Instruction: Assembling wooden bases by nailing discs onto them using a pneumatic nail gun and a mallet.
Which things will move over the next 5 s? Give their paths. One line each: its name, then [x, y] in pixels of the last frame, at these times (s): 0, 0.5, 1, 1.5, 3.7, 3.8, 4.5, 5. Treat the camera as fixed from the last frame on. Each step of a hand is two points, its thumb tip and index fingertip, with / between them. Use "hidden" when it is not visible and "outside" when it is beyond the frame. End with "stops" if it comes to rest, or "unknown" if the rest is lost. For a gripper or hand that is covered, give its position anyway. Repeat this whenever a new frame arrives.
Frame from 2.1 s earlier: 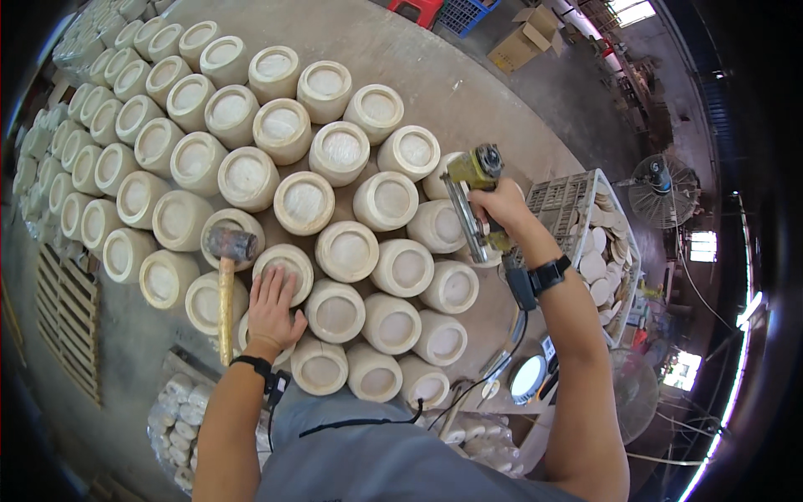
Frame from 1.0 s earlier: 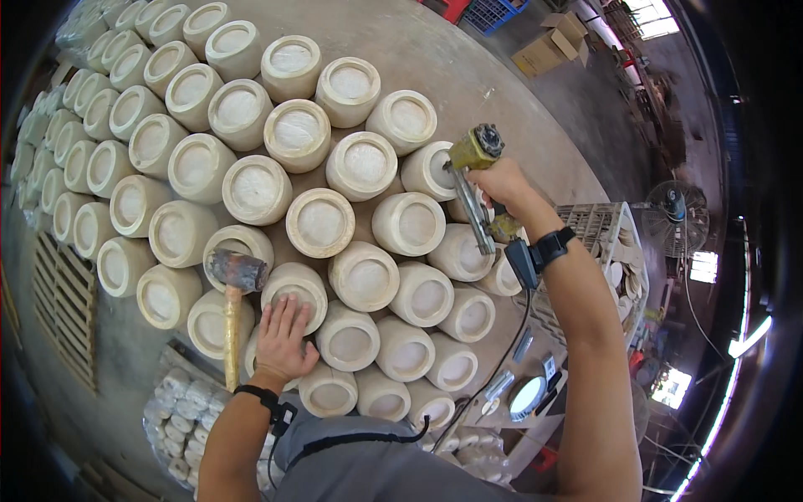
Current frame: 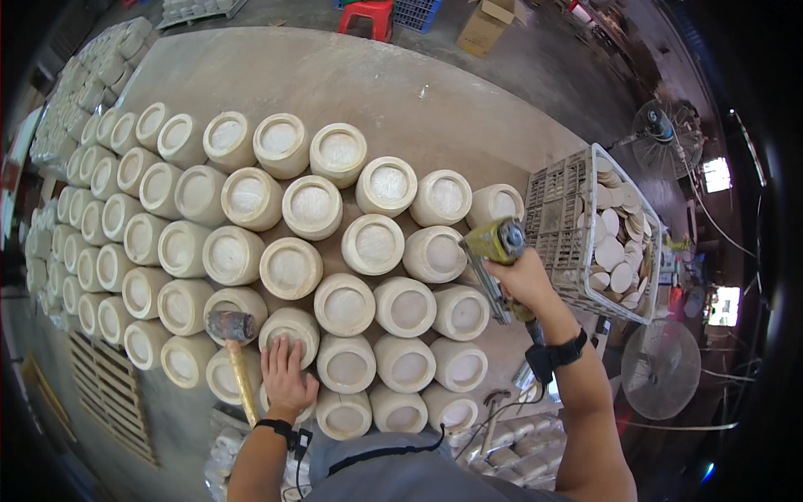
yellow-green pneumatic nail gun: [497, 261] [489, 282] [476, 284] [417, 233] [399, 282] [402, 281] [389, 305] [404, 350]
left hand: [308, 377]/[297, 343] [301, 376]/[289, 341] [304, 377]/[289, 342] [313, 374]/[298, 338] [327, 364]/[312, 330] [328, 362]/[314, 328] [328, 358]/[313, 326] [361, 379]/[338, 335]
right hand: [487, 267]/[492, 265] [478, 291]/[483, 284] [469, 298]/[473, 289] [405, 241]/[419, 236] [385, 291]/[396, 280] [385, 290]/[395, 278] [377, 316]/[388, 303] [390, 362]/[401, 344]

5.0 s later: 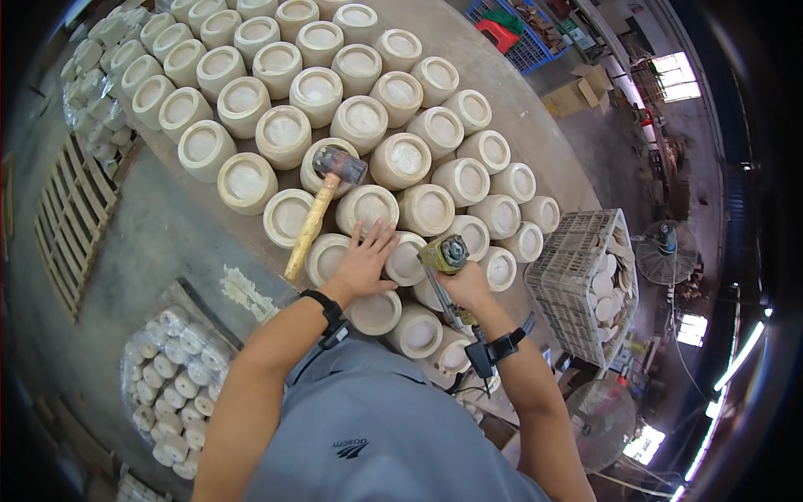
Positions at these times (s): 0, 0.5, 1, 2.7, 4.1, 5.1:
yellow-green pneumatic nail gun: [447, 271] [444, 266] [428, 285] [396, 330] [383, 273] [384, 271]
left hand: [393, 285]/[398, 235] [395, 283]/[398, 234] [395, 288]/[402, 239] [358, 324]/[380, 281] [335, 293]/[340, 235] [339, 292]/[342, 234]
right hand: [434, 275]/[442, 268] [435, 269]/[444, 264] [417, 286]/[423, 276] [385, 335]/[395, 326] [370, 274]/[388, 274] [372, 272]/[381, 262]

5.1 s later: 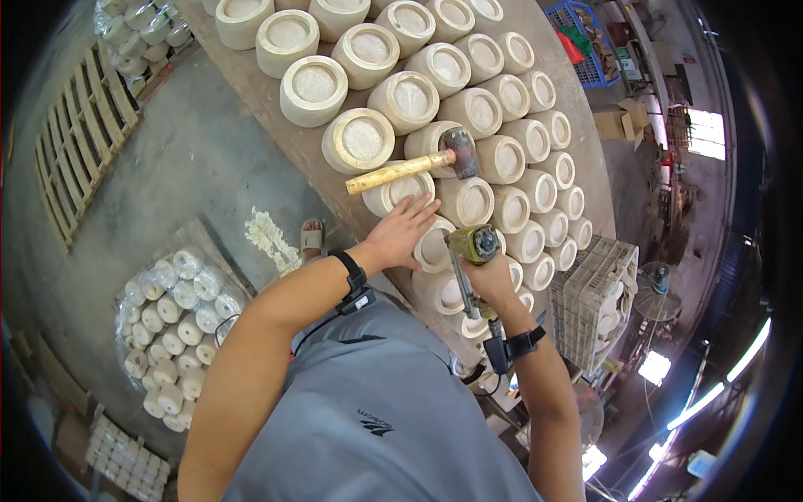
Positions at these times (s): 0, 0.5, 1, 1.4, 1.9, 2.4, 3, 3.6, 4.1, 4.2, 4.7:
yellow-green pneumatic nail gun: [474, 261] [455, 272] [504, 237] [503, 239] [491, 249] [495, 262] stops
rubber mallet with wooden handle: [427, 162] [427, 162] [427, 162] [427, 162] [419, 156] [454, 190] [409, 232] [443, 238] [444, 263] [408, 236] [420, 225]
left hand: [418, 269]/[434, 214] [417, 268]/[438, 216] [379, 239]/[398, 204] [365, 234]/[388, 204] [355, 194]/[372, 164] [392, 231]/[390, 216] [373, 222]/[403, 162] [375, 223]/[405, 165] stops
right hand: [461, 258]/[465, 249] [443, 274]/[448, 259] [489, 242]/[494, 240] [489, 244]/[492, 237] [474, 265]/[504, 247] [444, 253]/[467, 235] [401, 263]/[413, 247] [419, 259]/[431, 254] [412, 274]/[431, 259] [396, 265]/[408, 264] [403, 257]/[412, 264]

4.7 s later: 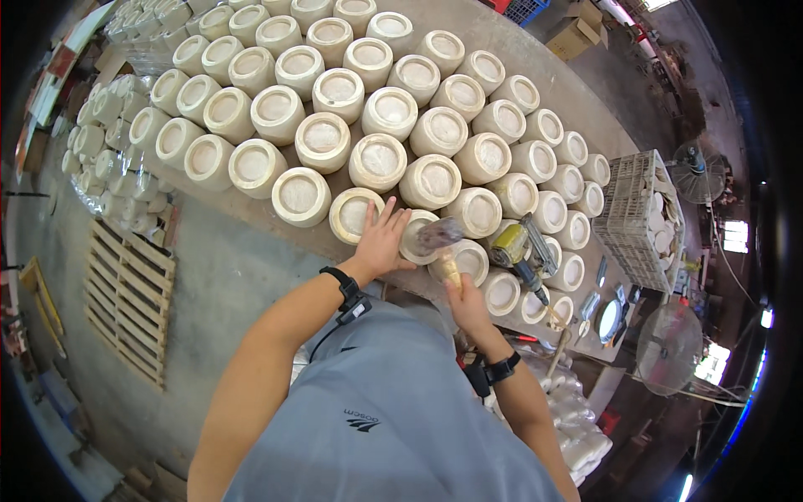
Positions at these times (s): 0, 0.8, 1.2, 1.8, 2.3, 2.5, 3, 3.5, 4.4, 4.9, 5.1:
yellow-green pneumatic nail gun: [521, 251] [521, 251] [526, 248] [488, 251] [454, 236] [456, 240] [439, 252] [493, 241] [515, 222] [496, 234] [512, 222]
rubber mallet with wooden handle: [445, 255] [328, 167] [327, 172] [336, 176] stops
left hand: [413, 270]/[408, 212] [326, 202]/[313, 188] [321, 204]/[307, 182] [403, 269]/[404, 211] [414, 273]/[413, 215] [418, 271]/[417, 213] [416, 275]/[421, 217] [407, 273]/[413, 218] [386, 224]/[396, 185] [381, 228]/[393, 189] [382, 230]/[394, 191]
right hand: [445, 287]/[456, 287] [505, 284]/[524, 257] [509, 268]/[525, 233] [475, 267]/[478, 263] [449, 242]/[456, 240] [454, 245]/[461, 242] [443, 272]/[453, 268] [483, 253]/[489, 251] [501, 231]/[505, 232] [482, 252]/[491, 258] [494, 240]/[499, 242]

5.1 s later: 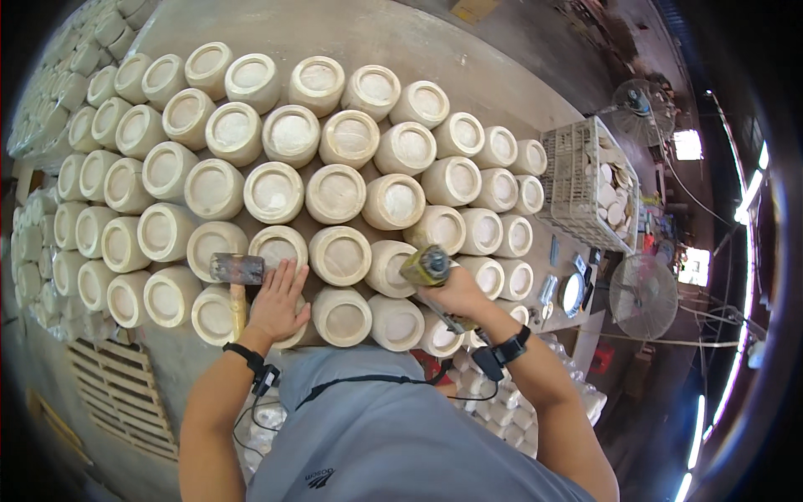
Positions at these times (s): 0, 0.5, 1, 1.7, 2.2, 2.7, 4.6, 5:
yellow-green pneumatic nail gun: [433, 279] [437, 200] [439, 204] [426, 219] [455, 156] [449, 151] [452, 106] [456, 103]
left hand: [305, 307]/[303, 265] [305, 310]/[303, 270] [254, 402]/[256, 390] [186, 389]/[194, 390] [286, 238]/[277, 208] [382, 228]/[386, 191] [348, 218]/[345, 174] [344, 219]/[344, 174]
right hand: [419, 289]/[428, 283] [422, 203]/[437, 214] [426, 206]/[436, 213] [415, 225]/[423, 220] [442, 156]/[457, 166] [436, 150]/[448, 161] [445, 104]/[454, 115] [444, 101]/[455, 112]

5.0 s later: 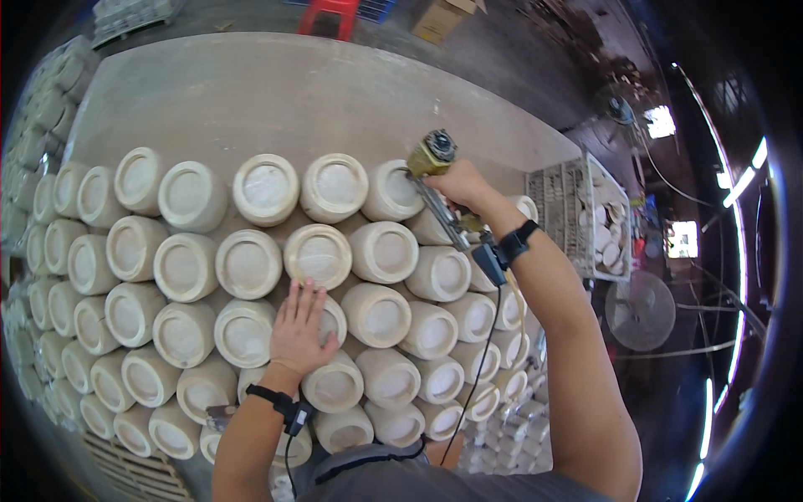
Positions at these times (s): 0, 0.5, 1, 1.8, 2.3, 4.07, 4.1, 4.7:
yellow-green pneumatic nail gun: [439, 179] [429, 199] [440, 200] [382, 167] [379, 190] [369, 262] [367, 261] [388, 311]
left hand: [331, 335]/[322, 288] [332, 333]/[324, 288] [337, 331]/[330, 286] [343, 331]/[333, 286] [345, 329]/[335, 286] [348, 320]/[344, 278] [348, 320]/[345, 278] [341, 346]/[304, 289]
right hand: [425, 180]/[439, 189] [422, 203]/[435, 210] [430, 204]/[441, 205] [363, 165]/[385, 178] [365, 193]/[380, 202] [353, 279]/[366, 260] [352, 278]/[364, 259] [377, 327]/[384, 304]

